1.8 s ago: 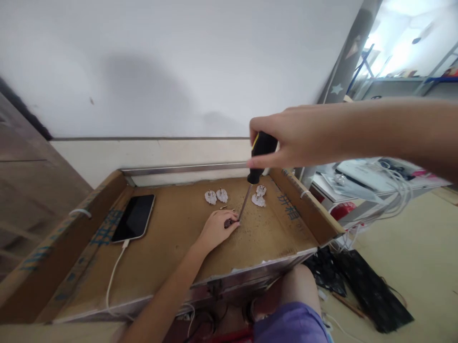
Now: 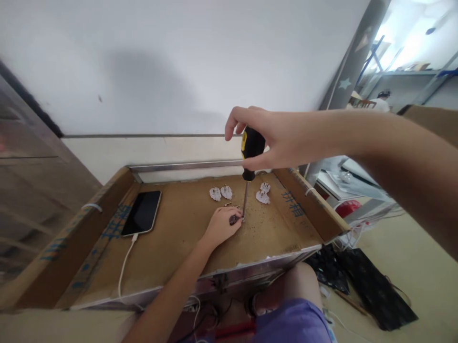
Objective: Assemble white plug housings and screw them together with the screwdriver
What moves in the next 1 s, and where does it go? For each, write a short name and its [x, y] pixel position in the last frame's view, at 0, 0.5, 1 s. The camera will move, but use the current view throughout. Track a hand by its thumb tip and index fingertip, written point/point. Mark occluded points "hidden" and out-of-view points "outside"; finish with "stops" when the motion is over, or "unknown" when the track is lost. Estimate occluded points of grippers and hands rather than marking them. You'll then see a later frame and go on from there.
black and yellow screwdriver: [249, 172] [255, 167] [260, 151]
left hand: [238, 220]/[240, 221] [238, 219]/[240, 219] [166, 195]/[152, 183]
right hand: [243, 162]/[239, 143] [250, 145]/[259, 140] [242, 143]/[249, 131]

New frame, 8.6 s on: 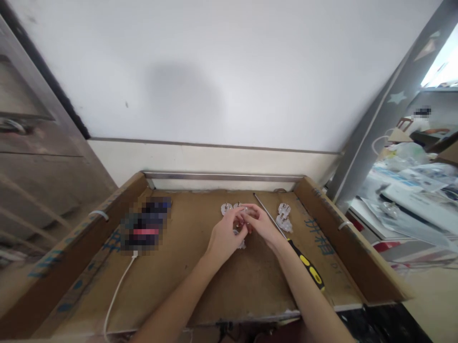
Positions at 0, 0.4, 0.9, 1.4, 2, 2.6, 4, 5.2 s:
white plug housing half: [240, 243] [240, 243] [240, 243] [240, 243] [240, 243] [240, 243] [251, 255] [253, 252]
clear plug housing half: [243, 215] [255, 211] [253, 213] [247, 219] [244, 219] [242, 214] [256, 210] [246, 211]
left hand: [241, 225]/[243, 211] [237, 225]/[235, 226] [235, 217]/[237, 219] [239, 219]/[239, 219] [238, 218]/[238, 220] [234, 212]/[235, 207] [246, 236]/[248, 235] [235, 213]/[237, 206]
right hand: [241, 212]/[242, 208] [250, 210]/[254, 206] [251, 215]/[252, 208] [244, 219]/[243, 213] [243, 219]/[241, 214] [248, 215]/[243, 209] [261, 207]/[259, 200] [249, 219]/[248, 204]

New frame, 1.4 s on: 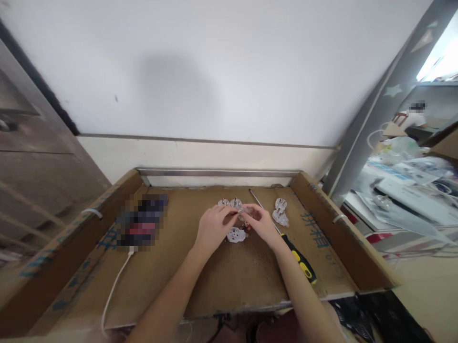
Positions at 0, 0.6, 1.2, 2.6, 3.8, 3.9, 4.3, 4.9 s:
white plug housing half: [237, 235] [237, 235] [237, 235] [248, 250] stops
clear plug housing half: [244, 214] [241, 214] [239, 210] [253, 205] [242, 207] [242, 207] [243, 207] [256, 199]
left hand: [235, 214]/[236, 215] [235, 214]/[235, 215] [231, 208]/[232, 203] [243, 232]/[245, 230] [231, 209]/[234, 202] [233, 210]/[235, 202] [234, 212]/[238, 205] [238, 219]/[239, 215]
right hand: [241, 214]/[240, 209] [240, 214]/[237, 210] [244, 211]/[240, 205] [258, 203]/[256, 196] [246, 215]/[245, 200] [245, 217]/[244, 201] [245, 216]/[243, 201] [257, 204]/[258, 192]

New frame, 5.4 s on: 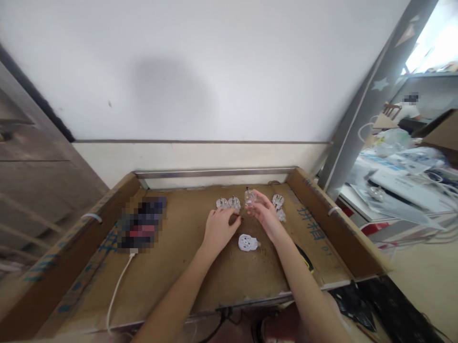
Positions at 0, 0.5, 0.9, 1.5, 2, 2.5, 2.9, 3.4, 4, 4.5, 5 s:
white plug housing half: [248, 243] [248, 243] [248, 243] [248, 243] [248, 243] [248, 243] [248, 243] [248, 243] [248, 242] [230, 210] [227, 206]
clear plug housing half: [250, 198] [248, 200] [241, 203] [238, 208] [238, 210] [238, 208] [240, 206] [242, 206] [252, 199] [240, 208] [232, 209]
brass plug pin: [241, 219] [238, 219] [236, 206] hidden hidden hidden hidden hidden hidden hidden hidden
left hand: [238, 218]/[239, 218] [238, 220]/[237, 220] [234, 210]/[234, 206] [233, 211]/[237, 207] [234, 210]/[238, 207] [234, 210]/[237, 206] [237, 211]/[239, 203] [239, 212]/[240, 204] [247, 256]/[245, 235] [229, 215]/[226, 204] [227, 208]/[228, 202]
right hand: [251, 203]/[253, 191] [248, 204]/[250, 192] [243, 211]/[243, 195] [238, 216]/[236, 201] [238, 217]/[235, 202] [238, 219]/[234, 203] [241, 214]/[237, 200] [246, 205]/[243, 198] [257, 198]/[254, 198] [242, 204]/[241, 201] [235, 208]/[233, 206]

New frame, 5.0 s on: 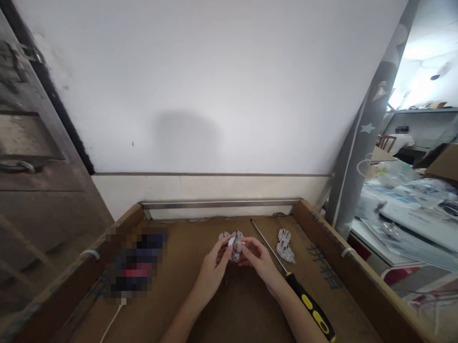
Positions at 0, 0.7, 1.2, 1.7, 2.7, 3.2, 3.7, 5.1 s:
black and yellow screwdriver: [291, 280] [291, 280] [291, 280] [291, 280] [291, 280] [291, 280] [335, 319] hidden
white plug housing half: [233, 245] [231, 245] [231, 245] [233, 248] [237, 248] [226, 241] [217, 246] [252, 288]
clear plug housing half: [238, 248] [237, 250] [238, 249] [235, 254] [238, 255] [227, 246] [218, 249] hidden
left hand: [233, 247]/[234, 238] [234, 244]/[236, 240] [232, 243]/[236, 241] [229, 244]/[233, 237] [233, 249]/[236, 246] [222, 242]/[223, 235] [210, 240]/[215, 233] [257, 285]/[258, 274]
right hand: [241, 247]/[239, 243] [240, 249]/[239, 242] [238, 253]/[237, 239] [237, 252]/[236, 241] [240, 252]/[239, 245] [251, 263]/[252, 248] outside/[368, 327] unknown

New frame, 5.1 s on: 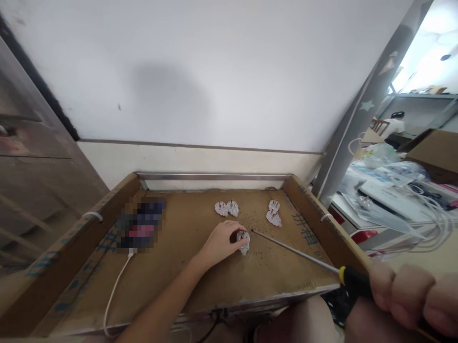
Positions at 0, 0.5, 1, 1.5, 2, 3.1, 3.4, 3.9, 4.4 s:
black and yellow screwdriver: hidden hidden [310, 243] [303, 245] [318, 241] [299, 236] [288, 235] [288, 236] [278, 196]

